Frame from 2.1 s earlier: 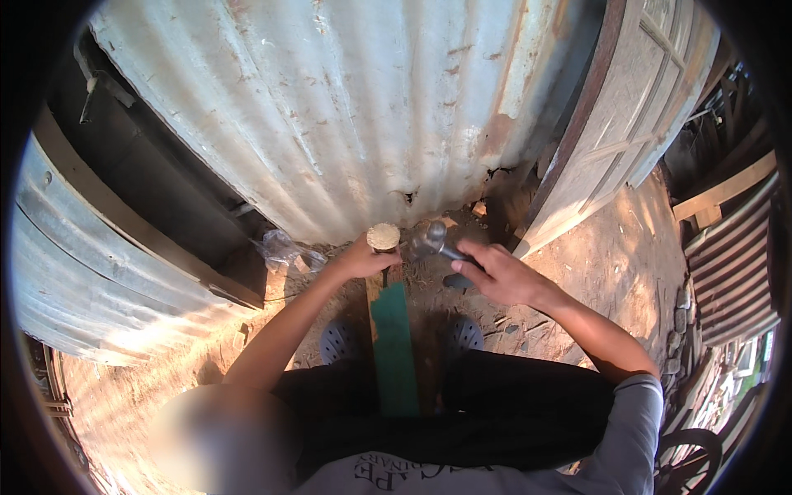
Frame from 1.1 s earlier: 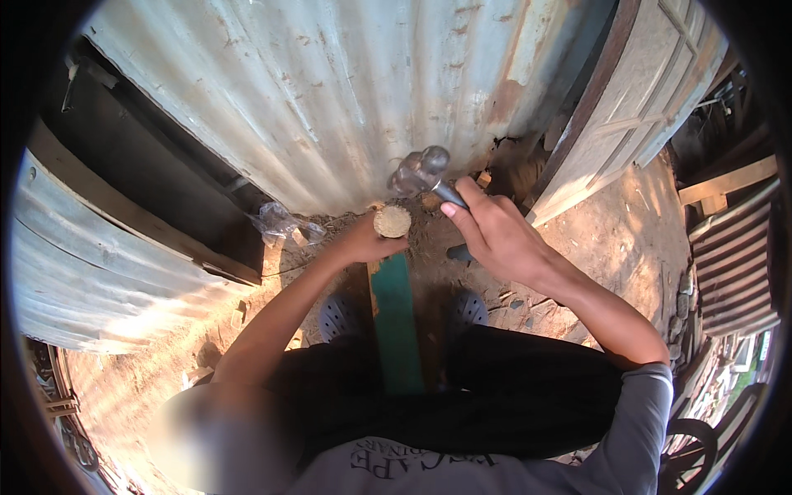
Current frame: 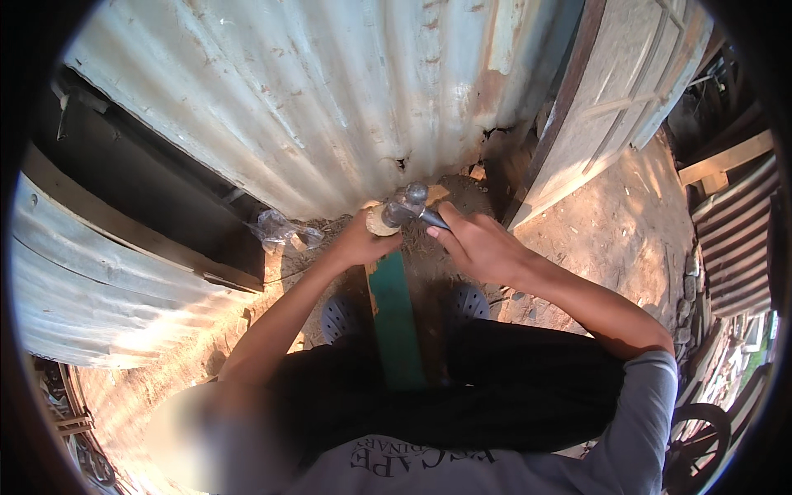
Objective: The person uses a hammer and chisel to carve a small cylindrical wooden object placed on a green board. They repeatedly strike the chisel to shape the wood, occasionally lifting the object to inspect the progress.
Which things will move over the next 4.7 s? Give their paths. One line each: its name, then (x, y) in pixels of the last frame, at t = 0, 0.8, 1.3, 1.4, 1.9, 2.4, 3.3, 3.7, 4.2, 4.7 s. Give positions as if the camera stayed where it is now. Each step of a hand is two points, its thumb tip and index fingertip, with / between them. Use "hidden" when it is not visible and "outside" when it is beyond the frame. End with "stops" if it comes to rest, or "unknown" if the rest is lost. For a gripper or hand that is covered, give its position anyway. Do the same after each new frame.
wooden-handled chisel: (381, 225) (378, 205) (428, 206) (424, 212) (416, 289) (420, 309) (420, 319) (425, 316) (420, 317) (416, 316)
ball-peen hammer with dark handle: (441, 220) (483, 222) (497, 228) (498, 228) (520, 232) (536, 273) (553, 344) (530, 359) (527, 356) (527, 351)
left hand: (396, 236)/(394, 225) (401, 210)/(392, 211) (446, 210)/(435, 209) (443, 217)/(434, 215) (437, 301)/(430, 290) (435, 340)/(428, 327) (427, 348)/(435, 341) (438, 350)/(436, 338) (428, 347)/(429, 341) (425, 342)/(424, 339)
right hand: (439, 232)/(449, 222) (475, 223)/(485, 223) (486, 227)/(494, 229) (489, 231)/(496, 230) (494, 231)/(505, 233) (499, 291)/(509, 286) (513, 378)/(521, 379) (478, 401)/(492, 387) (474, 397)/(489, 384) (473, 394)/(489, 381)

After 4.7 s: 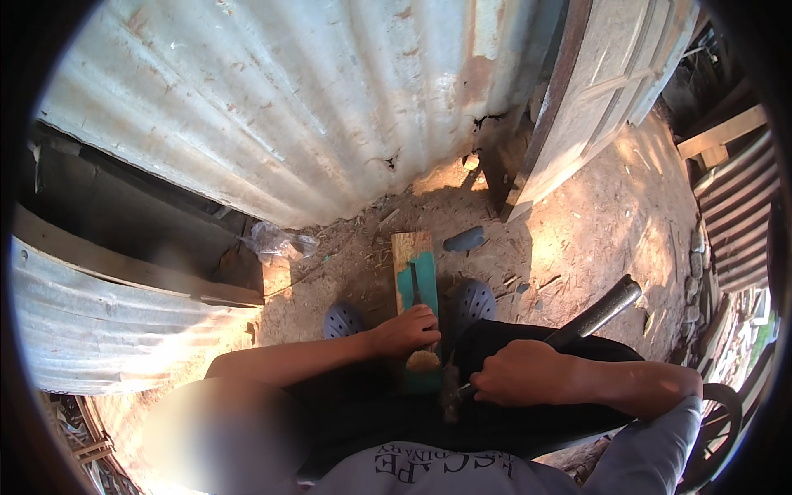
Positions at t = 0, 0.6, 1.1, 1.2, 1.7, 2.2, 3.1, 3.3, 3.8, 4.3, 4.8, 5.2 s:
ball-peen hammer with dark handle: (535, 353) (529, 354) (529, 353) (530, 354) (528, 353) (523, 359) (500, 368) (497, 369) (498, 364) (502, 363) (506, 360) (502, 355)
right hand: (480, 400)/(497, 385) (474, 406)/(492, 390) (475, 404)/(491, 389) (475, 404)/(490, 389) (473, 402)/(491, 387) (469, 403)/(486, 388) (455, 414)/(472, 395) (463, 413)/(473, 398) (462, 414)/(472, 399) (464, 415)/(474, 400) (454, 417)/(472, 398) (453, 413)/(469, 394)

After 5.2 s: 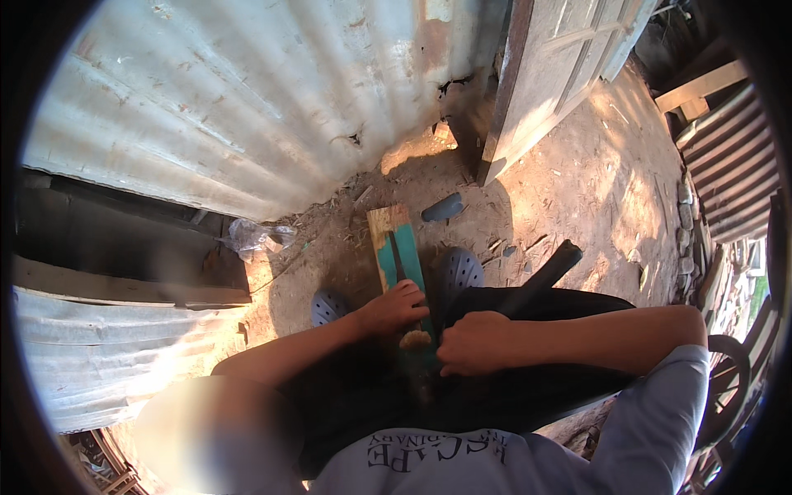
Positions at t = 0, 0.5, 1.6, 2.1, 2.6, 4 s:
left hand: (415, 326)/(419, 316) (413, 315)/(414, 305) (424, 327)/(425, 316) (430, 320)/(426, 310) (432, 318)/(427, 308) (424, 320)/(425, 309)
right hand: (450, 388)/(465, 367) (461, 366)/(468, 355) (465, 372)/(478, 355) (464, 372)/(477, 355) (459, 383)/(471, 363) (465, 378)/(475, 363)

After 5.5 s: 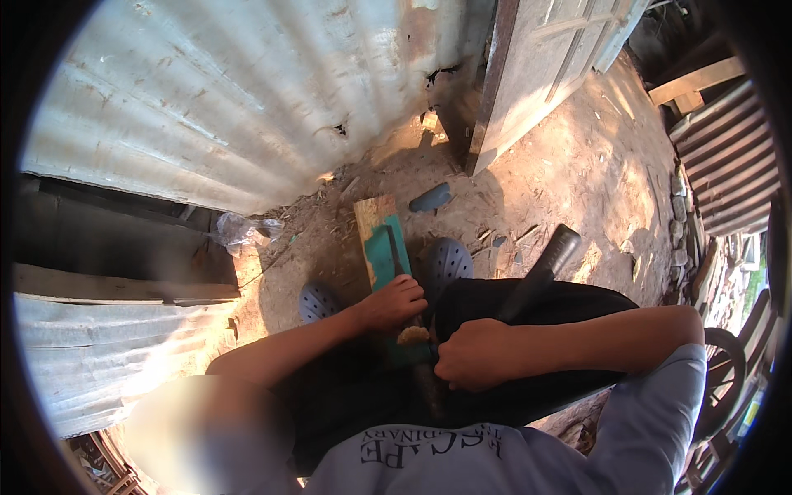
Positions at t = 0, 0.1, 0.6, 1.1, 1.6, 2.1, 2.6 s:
wooden-handled chisel: (403, 288) (402, 290) (402, 290) (402, 291) (399, 291) (402, 283) (359, 184)
ball-peen hammer with dark handle: (495, 327) (488, 312) (492, 324) (491, 333) (486, 333) (510, 307) (534, 248)
left hand: (409, 319)/(418, 311) (409, 319)/(417, 311) (413, 319)/(414, 311) (410, 317)/(414, 311) (407, 317)/(411, 311) (411, 310)/(415, 300) (387, 185)/(377, 182)
right hand: (455, 382)/(466, 368) (450, 379)/(460, 365) (448, 382)/(462, 367) (448, 384)/(460, 369) (450, 382)/(454, 367) (461, 365)/(476, 347) (508, 259)/(514, 241)

